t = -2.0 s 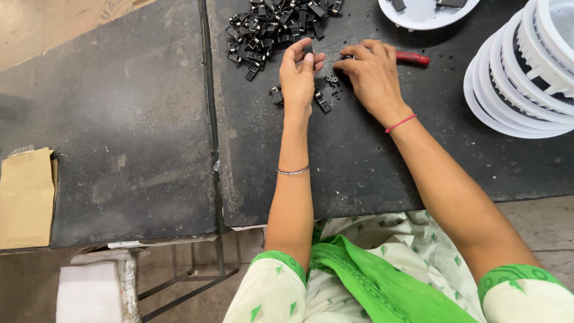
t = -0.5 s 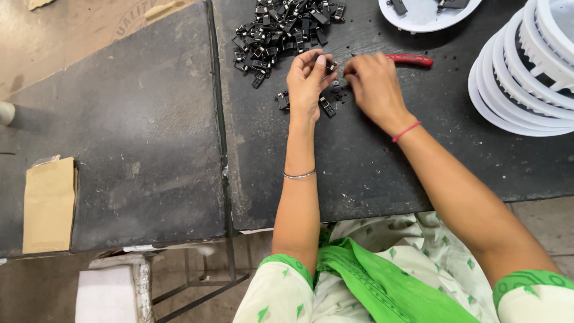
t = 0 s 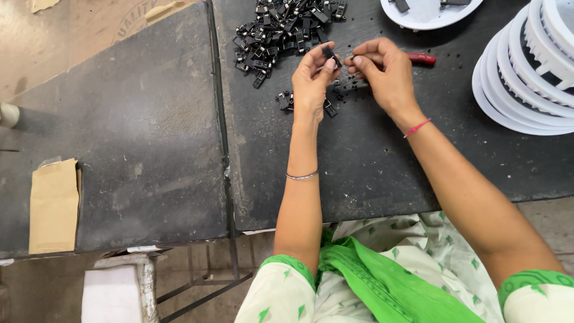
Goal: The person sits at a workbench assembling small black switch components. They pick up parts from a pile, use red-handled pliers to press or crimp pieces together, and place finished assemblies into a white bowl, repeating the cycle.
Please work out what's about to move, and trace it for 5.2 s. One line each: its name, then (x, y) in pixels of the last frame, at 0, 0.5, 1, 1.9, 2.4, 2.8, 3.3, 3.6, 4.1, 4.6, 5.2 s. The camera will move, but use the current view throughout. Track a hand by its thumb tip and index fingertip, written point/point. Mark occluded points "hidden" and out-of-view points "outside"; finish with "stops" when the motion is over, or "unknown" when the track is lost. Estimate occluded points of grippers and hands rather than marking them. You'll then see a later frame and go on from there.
small black switch: (330, 56) (336, 55) (334, 59) (333, 57) (335, 57) (349, 55) hidden hidden hidden hidden hidden
small black switch: hidden hidden hidden hidden hidden hidden hidden hidden (309, 64) (316, 56) (345, 70)
left hand: (333, 60)/(331, 44) (338, 60)/(334, 46) (336, 64)/(333, 55) (334, 62)/(331, 52) (332, 65)/(331, 54) (336, 67)/(330, 45) (270, 68)/(267, 56) (305, 63)/(303, 39) (300, 74)/(303, 56) (309, 55)/(312, 49) (341, 59)/(343, 54)
right hand: (357, 58)/(358, 53) (352, 66)/(351, 60) (347, 68)/(348, 63) (346, 69)/(348, 62) (344, 71)/(345, 69) (353, 68)/(354, 73) (378, 46)/(377, 38) (367, 55)/(364, 52) (365, 58)/(362, 54) (359, 61)/(357, 57) (353, 61)/(354, 56)

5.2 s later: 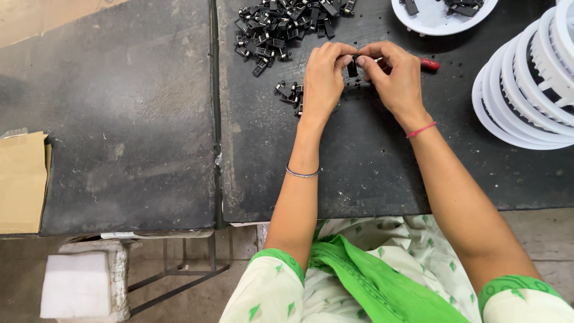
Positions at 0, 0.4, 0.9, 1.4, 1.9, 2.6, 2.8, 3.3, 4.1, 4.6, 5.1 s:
red-handled pliers: (423, 65) (423, 65) (423, 65) (423, 65) (378, 70) (374, 63) (362, 71) (360, 72) (358, 75) (371, 75) (371, 75)
small black switch: (352, 66) (349, 67) (349, 63) (329, 58) (317, 58) (320, 58) (320, 59) (323, 60) (321, 62) (330, 65) (330, 62)
left hand: (349, 55)/(352, 50) (349, 51)/(352, 56) (347, 46)/(349, 49) (337, 45)/(339, 44) (330, 43)/(331, 41) (334, 48)/(336, 45) (333, 48)/(336, 45) (337, 49)/(341, 48) (336, 53)/(339, 50) (347, 58)/(347, 54) (339, 52)/(343, 46)
right hand: (361, 58)/(363, 53) (360, 61)/(362, 54) (362, 60)/(367, 59) (374, 48)/(369, 49) (363, 86)/(387, 49) (356, 67)/(373, 46) (345, 77)/(360, 52) (343, 77)/(356, 53) (348, 77)/(361, 63) (352, 69)/(362, 48) (369, 52)/(372, 50)

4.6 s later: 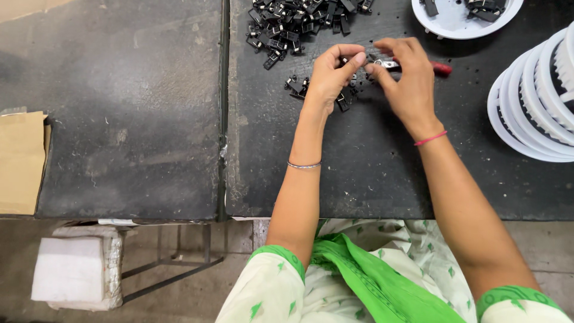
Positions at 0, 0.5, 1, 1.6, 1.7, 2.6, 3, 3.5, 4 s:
small black switch: (343, 62) (344, 59) (358, 61) (371, 65) (372, 65) (365, 67) (369, 61) (370, 59) outside
left hand: (363, 56)/(362, 52) (355, 49)/(359, 44) (355, 54)/(358, 43) (367, 58)/(371, 49) (368, 59)/(371, 49) (366, 60)/(370, 50) (366, 58)/(367, 48) (364, 55)/(369, 44) (354, 46)/(343, 21)
right hand: (368, 68)/(381, 47) (387, 51)/(390, 49) (389, 49)/(384, 42) (381, 53)/(383, 47) (382, 54)/(384, 48) (378, 56)/(378, 49) (380, 54)/(384, 48) (382, 55)/(379, 53) (441, 26)/(436, 20)

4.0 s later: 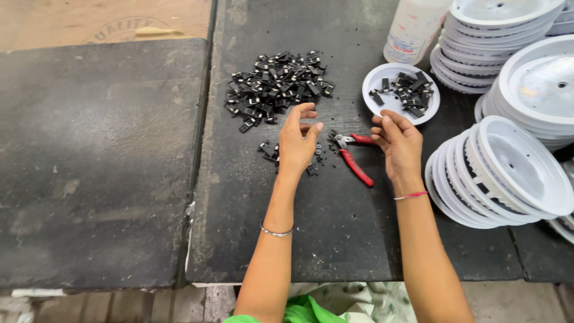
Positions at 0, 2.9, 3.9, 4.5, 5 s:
small black switch: hidden outside (300, 153) (316, 139) (316, 143)
left hand: (320, 126)/(311, 105) outside (300, 158)/(300, 148) (311, 145)/(312, 142) (314, 139)/(315, 137)
right hand: (387, 118)/(383, 113) outside (318, 143)/(316, 139) (321, 145)/(320, 137) (321, 144)/(324, 143)

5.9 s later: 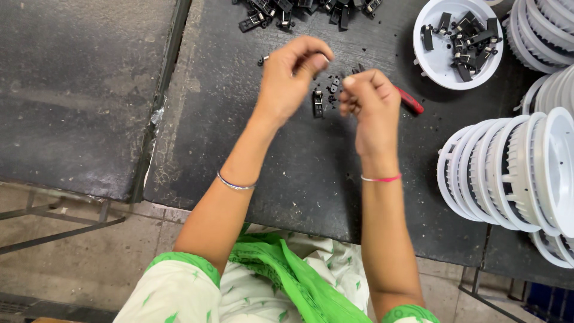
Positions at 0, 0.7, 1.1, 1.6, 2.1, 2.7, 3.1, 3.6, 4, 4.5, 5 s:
red-handled pliers: (404, 98) (375, 87) (372, 83) (341, 82) (330, 88) (325, 91) (324, 92) (353, 86) (364, 96) (404, 122) (404, 122)
small black switch: (305, 63) (310, 63) (303, 61) (295, 54) (296, 55) (294, 56) (294, 56) (293, 56) (310, 68) (319, 69) (327, 77)
left hand: (321, 59)/(325, 58) (326, 60)/(328, 59) (319, 57)/(322, 49) (312, 49)/(315, 45) (313, 51)/(316, 47) (310, 54)/(313, 50) (311, 55)/(314, 51) (312, 54)/(315, 50) (328, 68)/(334, 65) (321, 69)/(333, 52) (328, 69)/(334, 61)
right hand: (350, 78)/(350, 84) (349, 97)/(374, 72) (367, 92)/(384, 73) (326, 81)/(347, 53) (318, 88)/(334, 58) (317, 91)/(332, 61) (321, 90)/(334, 63) (347, 77)/(365, 58) (349, 77)/(357, 61) (361, 71)/(363, 67) (348, 77)/(347, 68)

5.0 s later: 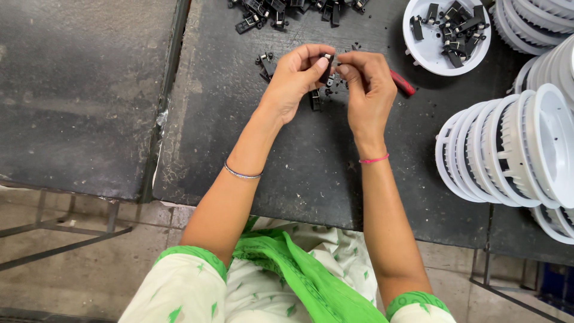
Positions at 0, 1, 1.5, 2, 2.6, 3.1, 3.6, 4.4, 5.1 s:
white bowl: (447, 33) (447, 33) (447, 33) (447, 33) (447, 48) (427, 50) (431, 51) stops
left hand: (326, 60)/(331, 52) (330, 67)/(335, 59) (328, 69)/(331, 61) (325, 71)/(331, 60) (303, 48)/(303, 33) (302, 49)/(303, 36) (293, 44)/(291, 40) (292, 89)/(293, 66) (279, 49)/(284, 37)
right hand: (345, 65)/(344, 57) (342, 65)/(359, 61) (342, 66)/(358, 64) (341, 71)/(338, 71) (407, 53)/(419, 42) (417, 52)/(444, 45) (436, 51)/(449, 47) (343, 70)/(342, 64) (320, 82)/(326, 76)

